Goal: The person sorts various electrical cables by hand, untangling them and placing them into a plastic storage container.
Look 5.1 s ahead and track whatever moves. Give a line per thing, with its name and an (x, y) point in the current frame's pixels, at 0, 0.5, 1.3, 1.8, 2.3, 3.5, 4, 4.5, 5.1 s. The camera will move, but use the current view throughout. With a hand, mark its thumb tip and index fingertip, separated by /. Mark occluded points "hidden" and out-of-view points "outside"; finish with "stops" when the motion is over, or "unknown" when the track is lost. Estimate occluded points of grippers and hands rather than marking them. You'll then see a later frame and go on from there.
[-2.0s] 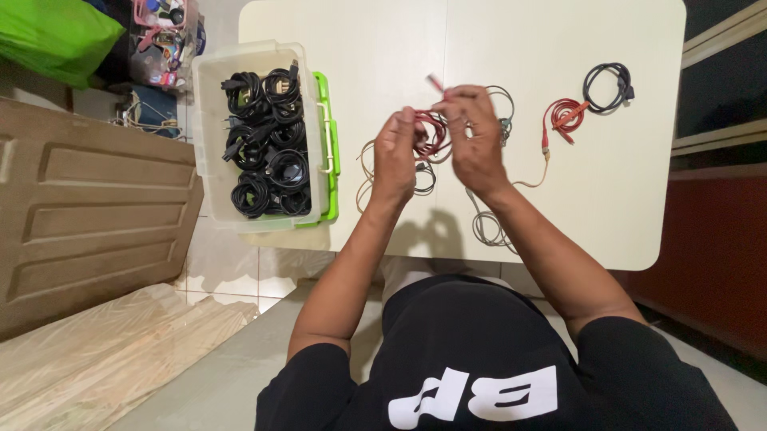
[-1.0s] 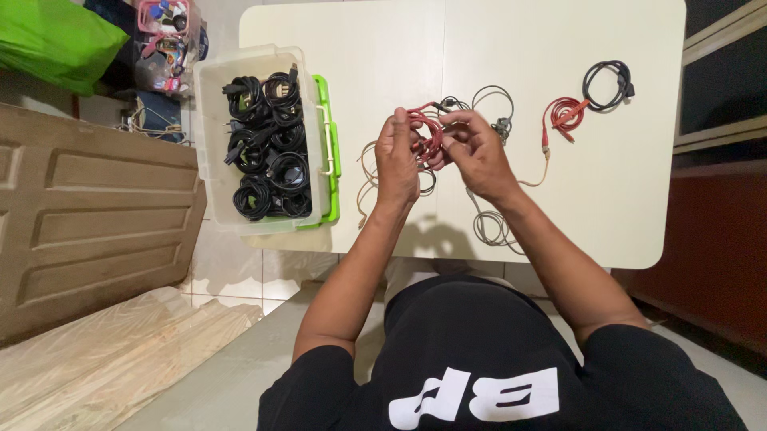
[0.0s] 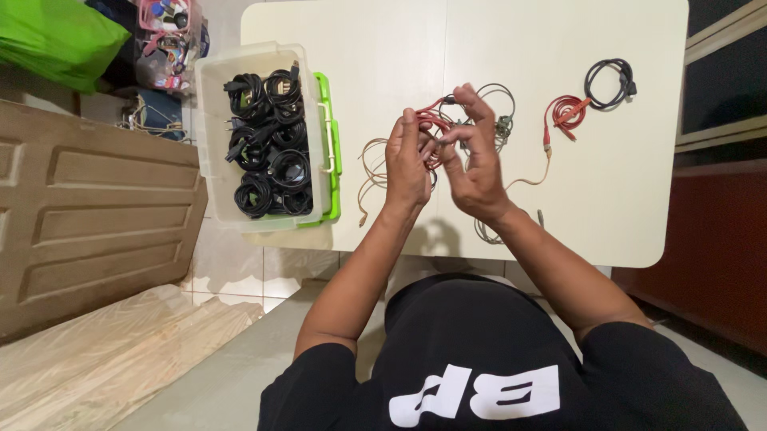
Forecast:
dark red braided cable: (431, 132) (446, 154) (442, 152) (442, 150) (436, 142) (275, 124) (226, 101) (191, 103) (234, 94)
bright red flat USB cable: (567, 114) (567, 114) (567, 114) (567, 114) (567, 114) (567, 114) (567, 114) (567, 114) (585, 105)
left hand: (405, 114)/(427, 123) (430, 133)/(444, 139) (425, 136)/(439, 147) (434, 150)/(435, 132) (418, 155)/(414, 123) (251, 120)/(261, 125) (207, 98)/(221, 113) (187, 95)/(180, 112) (435, 183)/(431, 180)
right hand: (437, 148)/(439, 144) (460, 131)/(465, 124) (436, 160)/(426, 142) (445, 145)/(446, 132) (434, 137)/(438, 125) (351, 136)/(353, 129) (434, 136)/(433, 136) (559, 75)/(553, 78) (574, 133)/(582, 109)

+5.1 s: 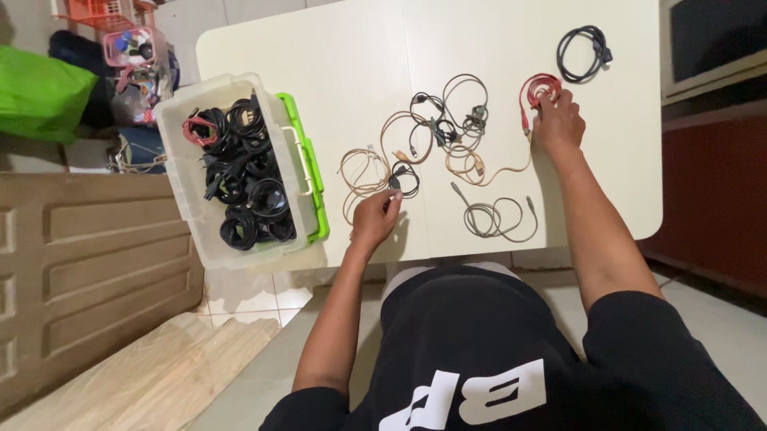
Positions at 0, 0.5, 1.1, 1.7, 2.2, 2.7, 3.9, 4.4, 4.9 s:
bright red flat USB cable: (542, 91) (543, 90) (388, 159) (394, 172) (395, 180) (398, 159) (399, 159) (403, 161) (365, 141)
left hand: (399, 196)/(397, 192) (405, 180)/(403, 178) (383, 153)/(391, 148) (392, 177)/(390, 171) (392, 166)/(399, 159) (395, 165)/(403, 157) (387, 147)/(387, 145) (379, 151)/(382, 135) (331, 139)/(337, 140)
right hand: (536, 120)/(540, 95) (547, 107)/(549, 101) (430, 149)/(412, 140) (439, 141)/(428, 144) (411, 169)/(402, 155) (424, 133)/(420, 137) (409, 126)/(415, 131) (418, 116)/(423, 123) (468, 79)/(461, 99)

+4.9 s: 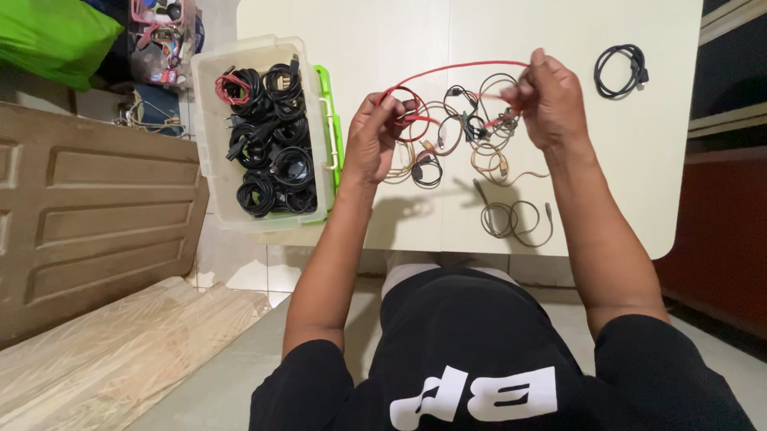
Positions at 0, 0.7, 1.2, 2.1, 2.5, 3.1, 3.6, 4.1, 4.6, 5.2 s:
bright red flat USB cable: (429, 102) (451, 104) (496, 114) (563, 74) (540, 71) (473, 112) (451, 70) (430, 36) (434, 40) (452, 36)
left hand: (386, 100)/(391, 103) (446, 97)/(458, 90) (431, 104)/(440, 93) (405, 100)/(410, 114) (430, 108)/(426, 93) (445, 84)/(451, 88) (356, 32)/(369, 47) outside/(298, 5) outside (463, 68)/(465, 44)
right hand: (538, 56)/(525, 77) (501, 101)/(495, 91) (508, 83)/(510, 85) (628, 14)/(623, 27) (586, 37)/(572, 51) (483, 107)/(481, 109) (488, 109)/(479, 113) (523, 88)/(511, 105) (524, 99)/(514, 116) (464, 43)/(464, 48)

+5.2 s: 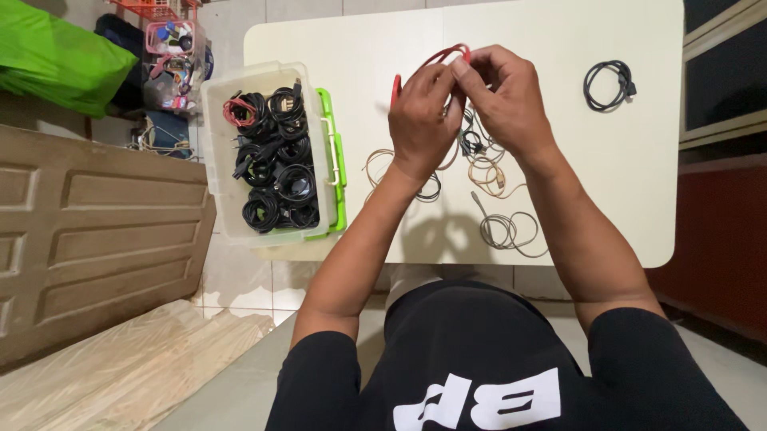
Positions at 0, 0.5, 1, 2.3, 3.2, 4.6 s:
bright red flat USB cable: (443, 55) (451, 104) (446, 120) (450, 134) (441, 143) (446, 145)
left hand: (455, 84)/(456, 62) (445, 99)/(448, 78) (433, 119)/(438, 112) (437, 132)/(443, 132) (435, 146)/(436, 142) (436, 139)/(442, 138)
right hand: (455, 61)/(455, 66) (452, 96)/(450, 100) (453, 123)/(457, 118) (448, 115)/(453, 122) (445, 150)/(440, 144) (443, 129)/(446, 136)

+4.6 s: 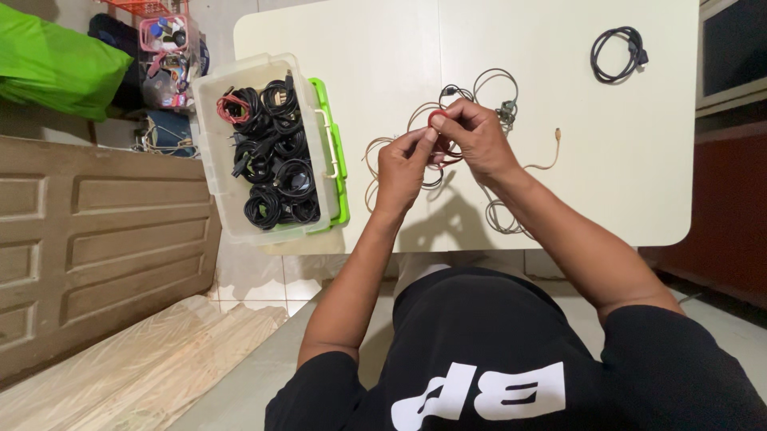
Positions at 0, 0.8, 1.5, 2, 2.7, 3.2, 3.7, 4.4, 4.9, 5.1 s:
bright red flat USB cable: (442, 136) (431, 160) (433, 111) (436, 184) (437, 120) (437, 168) (436, 162) (433, 148) (432, 173) (428, 155)
left hand: (431, 131)/(439, 129) (433, 154)/(429, 158) (425, 120)/(432, 114) (439, 179)/(438, 174) (428, 135)/(437, 129) (424, 160)/(426, 157) (433, 154)/(438, 158) (418, 145)/(425, 140) (431, 163)/(432, 167) (423, 147)/(430, 154)
right hand: (438, 120)/(442, 127) (439, 157)/(450, 149) (443, 106)/(433, 107) (442, 184)/(439, 179) (448, 116)/(441, 121) (443, 169)/(440, 170) (446, 152)/(443, 158) (439, 148)/(439, 158) (440, 167)/(440, 166) (435, 148)/(437, 149)

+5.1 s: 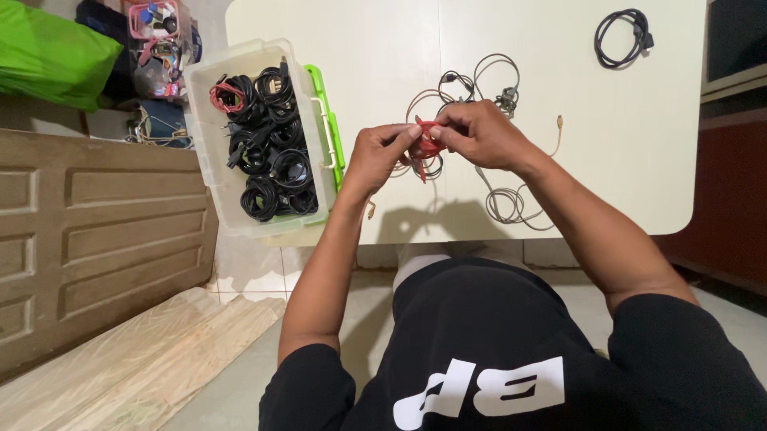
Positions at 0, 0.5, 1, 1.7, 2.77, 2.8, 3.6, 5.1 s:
bright red flat USB cable: (425, 140) (428, 124) (440, 163) (436, 135) (452, 111) (453, 111) (466, 116) (435, 130)
left hand: (421, 132)/(428, 139) (416, 127)/(428, 123) (439, 156)/(442, 160) (423, 152)/(425, 149) (437, 179)/(435, 175) (437, 180)/(436, 176) (417, 164)/(411, 154) (421, 127)/(427, 126)
right hand: (432, 133)/(435, 134) (439, 122)/(434, 127) (444, 161)/(450, 162) (450, 127)/(446, 135) (466, 98)/(460, 101) (466, 97)/(460, 100) (476, 108)/(472, 111) (444, 124)/(441, 131)

